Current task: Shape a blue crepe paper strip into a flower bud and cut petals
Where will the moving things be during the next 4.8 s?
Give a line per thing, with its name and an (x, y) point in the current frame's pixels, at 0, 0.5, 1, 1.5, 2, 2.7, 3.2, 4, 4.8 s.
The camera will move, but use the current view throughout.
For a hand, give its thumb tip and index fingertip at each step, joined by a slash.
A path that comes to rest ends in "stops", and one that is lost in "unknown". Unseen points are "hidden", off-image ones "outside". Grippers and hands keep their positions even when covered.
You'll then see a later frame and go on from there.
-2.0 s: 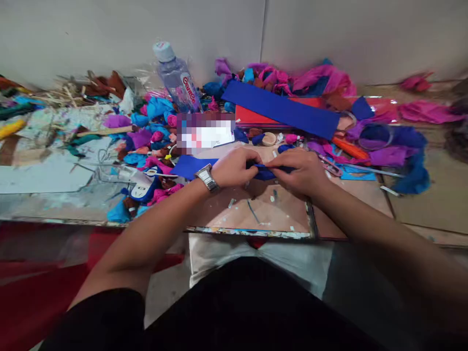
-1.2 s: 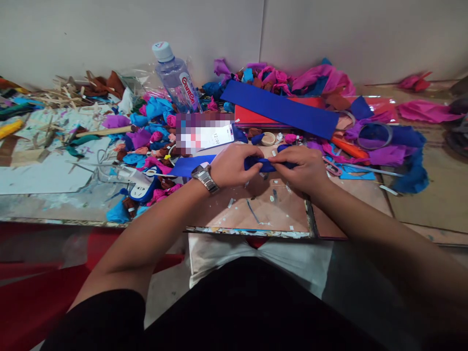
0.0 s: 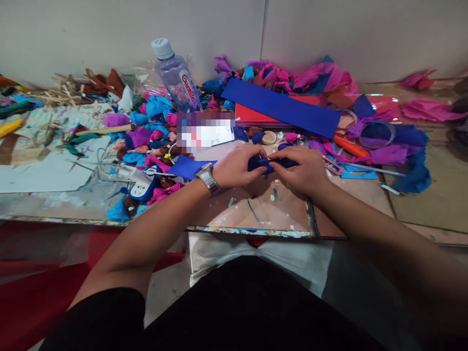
left hand: (266, 169)/(267, 163) (262, 163)/(258, 171) (262, 168)/(258, 172) (256, 167)/(263, 171) (261, 170)/(266, 161) (267, 160)/(264, 164) (262, 164)/(264, 161) (261, 169)/(259, 168) (263, 167)/(260, 169)

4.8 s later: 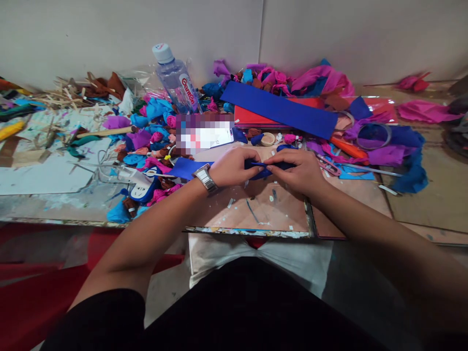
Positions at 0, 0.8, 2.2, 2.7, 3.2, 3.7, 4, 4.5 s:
blue crepe paper strip: (260, 171) (214, 157) (244, 142) (241, 139) (243, 136) (247, 108) (235, 115) (244, 170)
left hand: (262, 168)/(259, 170) (269, 171)/(265, 170) (277, 161)/(271, 160) (262, 156)/(259, 150) (244, 144)/(240, 145) unknown
right hand: (269, 166)/(263, 165) (277, 156)/(276, 150) (274, 166)/(274, 141) (276, 162)/(275, 149) (283, 149)/(288, 153) (312, 132)/(311, 138) (312, 138)/(305, 143) (303, 160)/(292, 158)

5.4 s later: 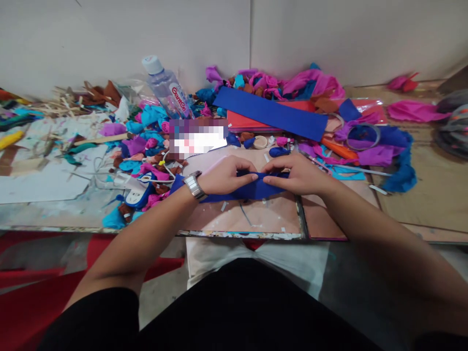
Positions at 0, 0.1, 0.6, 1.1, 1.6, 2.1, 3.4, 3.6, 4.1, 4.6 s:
left hand: (259, 177)/(256, 181) (259, 180)/(256, 183) (257, 181)/(250, 185) (259, 179)/(251, 185) (254, 180)/(255, 182) (260, 174)/(250, 180) (258, 175)/(261, 166) (259, 167)/(259, 169) (258, 167)/(258, 170) (259, 172)/(256, 174)
right hand: (265, 181)/(261, 177) (264, 179)/(262, 180) (264, 176)/(259, 174) (262, 177)/(258, 175) (264, 176)/(258, 175) (264, 175)/(258, 174) (267, 170)/(260, 169) stops

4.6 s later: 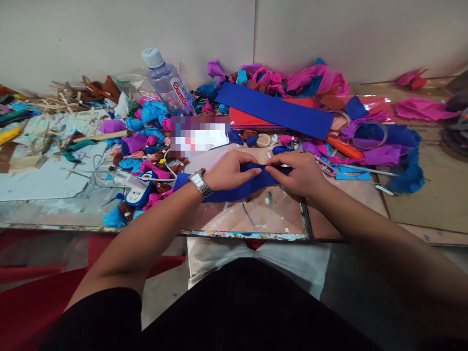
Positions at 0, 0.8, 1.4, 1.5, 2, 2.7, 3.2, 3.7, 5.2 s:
left hand: (263, 171)/(260, 174) (261, 171)/(260, 166) (264, 173)/(262, 166) (264, 169)/(260, 167) (260, 172)/(262, 167) (241, 167)/(243, 162) (263, 172)/(264, 167) (266, 171)/(263, 174) (268, 169)/(258, 175)

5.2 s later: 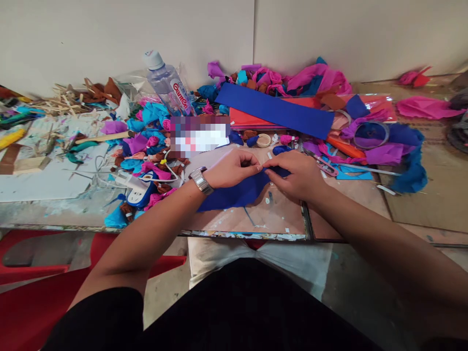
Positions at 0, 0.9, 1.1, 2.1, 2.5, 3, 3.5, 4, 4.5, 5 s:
left hand: (268, 169)/(259, 175) (262, 177)/(256, 179) (255, 185)/(247, 184) (248, 177)/(247, 160) (259, 176)/(257, 177) (261, 178)/(259, 177) (258, 177)/(260, 178) (256, 176)/(258, 179) (247, 173)/(257, 176) (262, 176)/(254, 181)

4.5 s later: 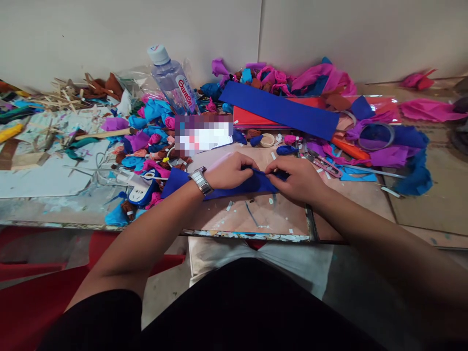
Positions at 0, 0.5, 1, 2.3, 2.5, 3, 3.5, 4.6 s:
left hand: (250, 173)/(260, 176) (266, 176)/(257, 181) (262, 172)/(256, 180) (264, 171)/(258, 177) (264, 170)/(258, 177) (264, 171)/(261, 176) (267, 171)/(258, 179) (262, 170)/(256, 176)

